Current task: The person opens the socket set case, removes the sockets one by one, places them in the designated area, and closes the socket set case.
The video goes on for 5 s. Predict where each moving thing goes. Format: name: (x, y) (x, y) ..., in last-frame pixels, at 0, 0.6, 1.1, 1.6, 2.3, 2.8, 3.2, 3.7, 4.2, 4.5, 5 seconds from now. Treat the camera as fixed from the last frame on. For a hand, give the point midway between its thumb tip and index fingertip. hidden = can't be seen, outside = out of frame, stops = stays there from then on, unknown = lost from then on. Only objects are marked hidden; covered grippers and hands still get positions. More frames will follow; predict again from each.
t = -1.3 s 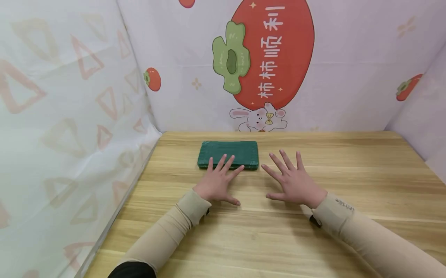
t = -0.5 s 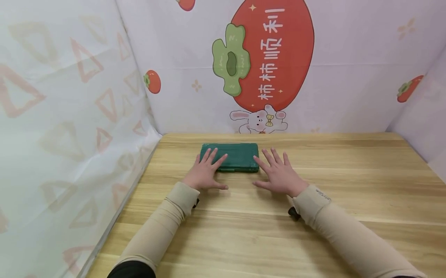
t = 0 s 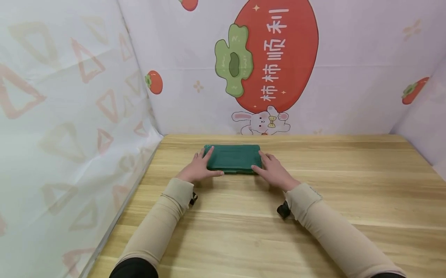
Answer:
green plastic socket set case: (233, 158) (232, 158) (237, 162) (246, 167) (256, 174) (262, 179) (263, 178) (266, 177) (267, 174) stops
left hand: (218, 160) (207, 155) (212, 159) (218, 163) (229, 175) (233, 159) (251, 175) (255, 178) (256, 174) (255, 171) (255, 170)
right hand: (256, 159) (260, 158) (266, 163) (276, 168) (287, 176) (300, 183) (305, 197) (290, 198) (276, 190) (274, 186) (271, 187)

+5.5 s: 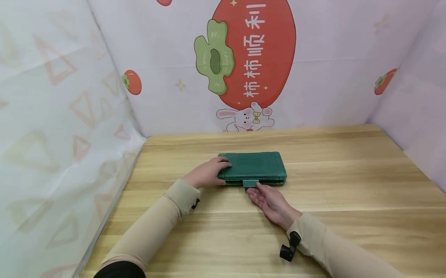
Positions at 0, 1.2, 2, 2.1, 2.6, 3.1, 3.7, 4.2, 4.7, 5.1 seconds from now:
left hand: (230, 174) (227, 167) (220, 135) (219, 132) (218, 131) (218, 141) (218, 150) (220, 153) (227, 179) (225, 186)
right hand: (257, 184) (286, 168) (284, 173) (283, 174) (284, 180) (285, 183) (285, 187) stops

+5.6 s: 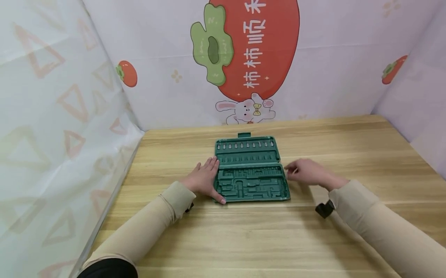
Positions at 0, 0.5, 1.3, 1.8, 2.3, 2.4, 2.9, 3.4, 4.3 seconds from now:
small silver bit socket: (272, 144) (272, 144) hidden hidden (270, 140) (271, 141) (281, 144) stops
right hand: (286, 173) (275, 142) (273, 147) (272, 145) (273, 141) (275, 139) (285, 141) (283, 145) (283, 146)

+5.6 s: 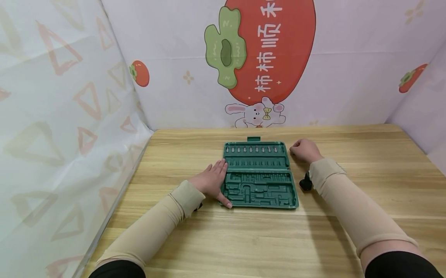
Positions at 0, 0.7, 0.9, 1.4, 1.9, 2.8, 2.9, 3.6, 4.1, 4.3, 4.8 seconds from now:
small silver bit socket: (276, 149) (276, 149) (276, 149) (274, 149) (275, 146) (291, 143) (295, 144) (300, 150) stops
right hand: (294, 150) (290, 143) (282, 143) (276, 149) (275, 146) (290, 137) (296, 138) (299, 145) stops

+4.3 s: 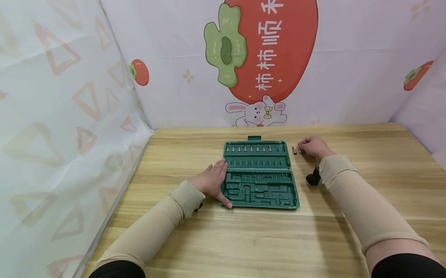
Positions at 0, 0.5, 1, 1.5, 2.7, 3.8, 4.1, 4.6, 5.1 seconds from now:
small silver bit socket: (270, 148) (270, 148) (270, 148) (270, 148) (270, 148) (273, 141) (275, 139) (299, 139) (305, 149)
right hand: (300, 146) (298, 147) (299, 147) (295, 141) (270, 144) (275, 136) (276, 135) (298, 135) (306, 145)

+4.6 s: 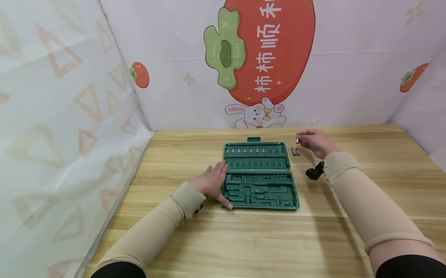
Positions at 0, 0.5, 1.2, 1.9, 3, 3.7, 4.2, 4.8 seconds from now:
small silver bit socket: (298, 140) (304, 149) stops
right hand: (297, 136) (305, 146) (303, 147) (302, 148) unknown

